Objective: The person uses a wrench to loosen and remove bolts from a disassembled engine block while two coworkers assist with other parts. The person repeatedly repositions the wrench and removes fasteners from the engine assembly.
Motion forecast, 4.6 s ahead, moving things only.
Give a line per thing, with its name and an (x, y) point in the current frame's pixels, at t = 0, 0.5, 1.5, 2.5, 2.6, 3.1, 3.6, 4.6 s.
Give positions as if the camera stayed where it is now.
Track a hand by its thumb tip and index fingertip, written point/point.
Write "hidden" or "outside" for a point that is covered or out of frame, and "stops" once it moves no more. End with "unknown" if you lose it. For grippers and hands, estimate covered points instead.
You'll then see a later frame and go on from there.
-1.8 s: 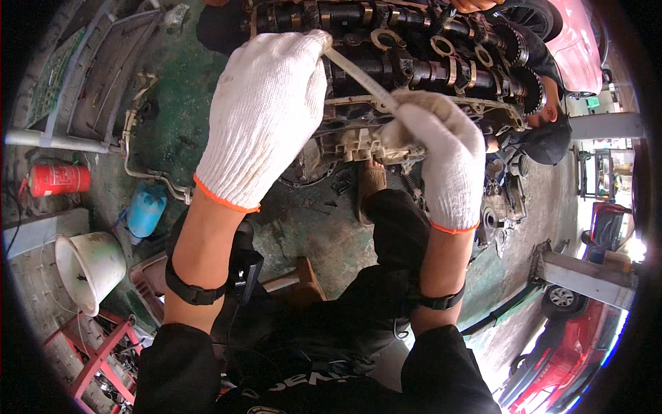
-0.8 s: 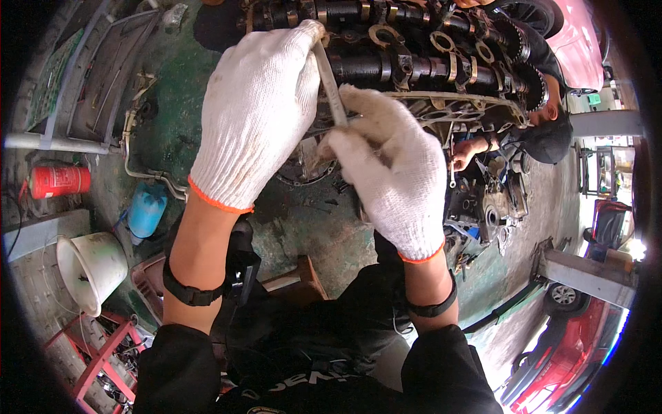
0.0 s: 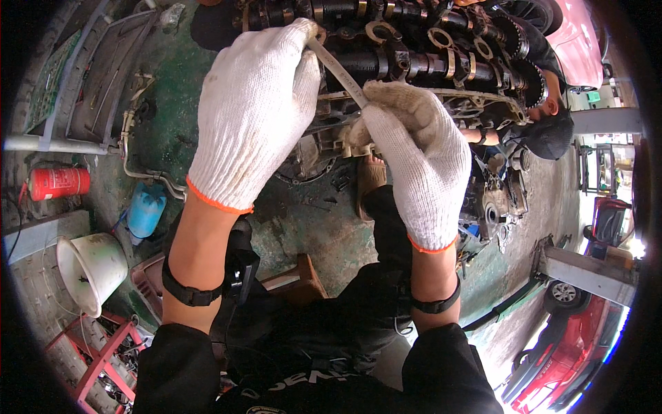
silver combination wrench: (355, 91) (354, 97) (324, 91) (388, 72) (387, 71) (341, 103) (328, 92) (319, 41)
left hand: (308, 58)/(300, 28) (315, 63)/(314, 34) (298, 55)/(308, 28) (301, 53)/(308, 33) (302, 54)/(311, 32) (296, 57)/(308, 33) (266, 55)/(277, 42) (261, 45)/(263, 21)
right hand: (372, 112)/(372, 90) (370, 112)/(369, 94) (313, 154)/(318, 102) (452, 95)/(424, 77) (450, 94)/(424, 78) (353, 128)/(340, 108) (345, 115)/(338, 94) (387, 36)/(368, 37)

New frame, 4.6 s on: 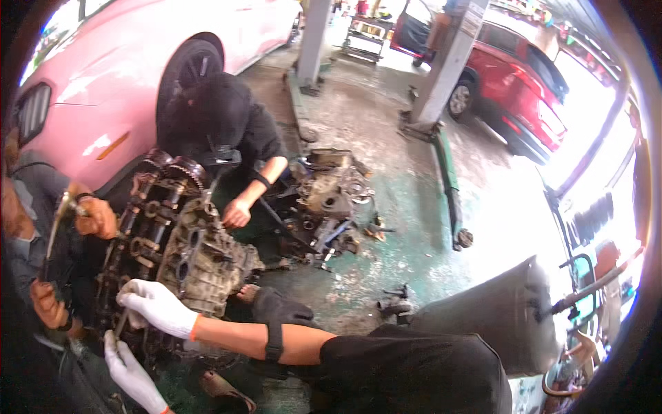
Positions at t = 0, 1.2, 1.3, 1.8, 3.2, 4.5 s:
silver combination wrench: (122, 320) (136, 312) (135, 314) (135, 306) hidden (134, 309)
left hand: (117, 342)/(105, 331) (122, 346)/(112, 335) (121, 349)/(110, 337) (122, 343)/(111, 325) (116, 337)/(110, 326) (105, 320)/(125, 338)
right hand: (123, 295)/(123, 301) (142, 287)/(137, 293) (143, 286)/(138, 291) (157, 282)/(141, 284) (157, 372)/(152, 370) (148, 284)/(141, 282)

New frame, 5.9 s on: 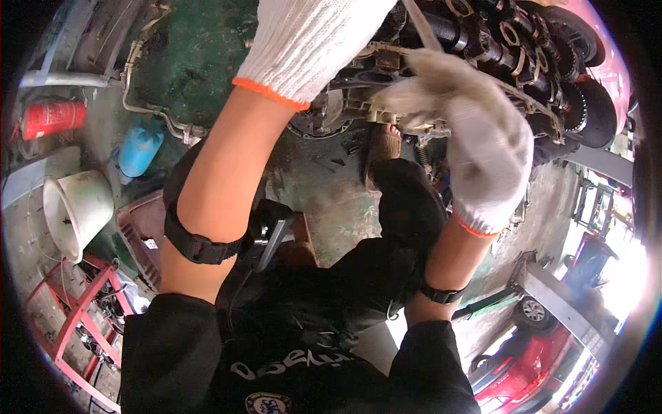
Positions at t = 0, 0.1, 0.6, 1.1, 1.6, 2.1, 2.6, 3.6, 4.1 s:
silver combination wrench: (427, 36) (392, 47) (440, 39) (475, 38) (469, 43) (385, 47) (447, 41) (422, 46) (447, 27)
right hand: (465, 86)/(421, 54) (376, 112)/(353, 78) (480, 92)/(447, 41) (527, 83)/(508, 51) (525, 86)/(494, 58) (346, 103)/(335, 78) (479, 82)/(462, 45) (447, 130)/(387, 53) (489, 92)/(457, 40)

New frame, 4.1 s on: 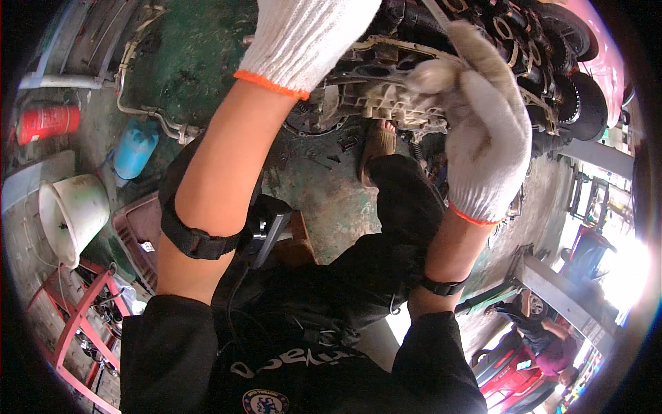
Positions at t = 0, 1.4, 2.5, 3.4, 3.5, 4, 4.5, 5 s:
silver combination wrench: (443, 21) hidden (476, 36) (479, 33) (477, 33) (464, 33) (450, 26) (438, 28)
right hand: (484, 82)/(452, 33) (380, 103)/(366, 64) (511, 86)/(507, 57) (528, 84)/(512, 53) (531, 85)/(509, 52) (529, 91)/(512, 63) (505, 69)/(494, 50) (485, 59)/(475, 48)

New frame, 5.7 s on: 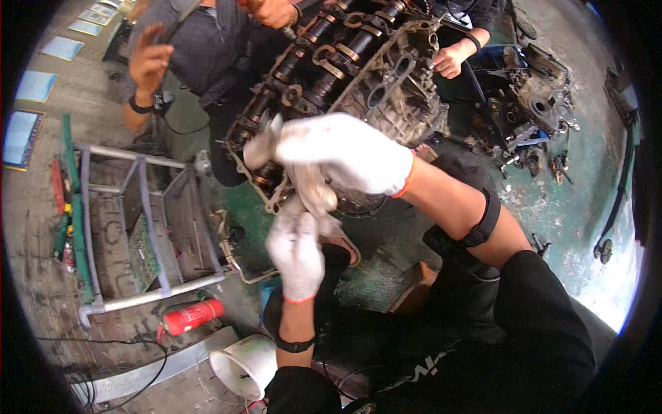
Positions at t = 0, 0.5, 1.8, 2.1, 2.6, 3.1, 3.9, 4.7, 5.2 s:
silver combination wrench: (290, 171) (335, 261) (295, 93) (293, 116) (313, 86) (327, 70) (331, 71) (327, 77) (332, 82)
left hand: (311, 215)/(311, 202) (350, 272)/(355, 264) (265, 138)/(256, 143) (265, 144)/(262, 135) (264, 145)/(256, 145) (262, 146)/(254, 142) (290, 115)/(284, 106) (295, 109)/(290, 103) (302, 111)/(297, 99)
right hand: (282, 153)/(260, 165) (309, 263)/(317, 248) (313, 108)/(309, 109) (313, 129)/(312, 130) (329, 101)/(325, 100) (349, 89)/(342, 86) (352, 88)/(345, 87) (350, 94)/(344, 92) (352, 96)/(346, 95)

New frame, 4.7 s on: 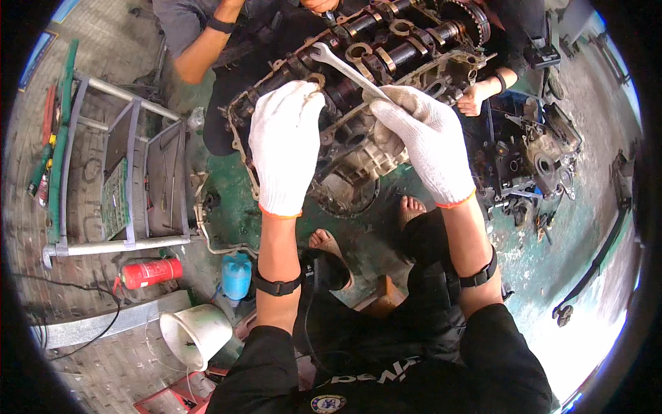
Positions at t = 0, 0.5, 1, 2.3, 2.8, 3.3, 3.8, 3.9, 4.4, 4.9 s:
silver combination wrench: (359, 79) (362, 85) (356, 87) (364, 86) (347, 94) (334, 98) (332, 97) (331, 96) (348, 87) (349, 87)
left hand: (314, 100)/(310, 92) (320, 105)/(318, 90) (317, 99)/(299, 96) (322, 98)/(307, 97) (313, 102)/(301, 98) (316, 106)/(299, 100) (315, 110)/(302, 101) (317, 106)/(300, 99) (319, 109)/(312, 101) (322, 104)/(312, 101)
right hand: (378, 105)/(370, 99) (380, 107)/(372, 103) (375, 109)/(369, 101) (384, 106)/(377, 100) (367, 114)/(359, 107) (350, 114)/(343, 104) (348, 116)/(339, 107) (351, 115)/(342, 106) (368, 110)/(361, 103) (367, 108)/(360, 101)

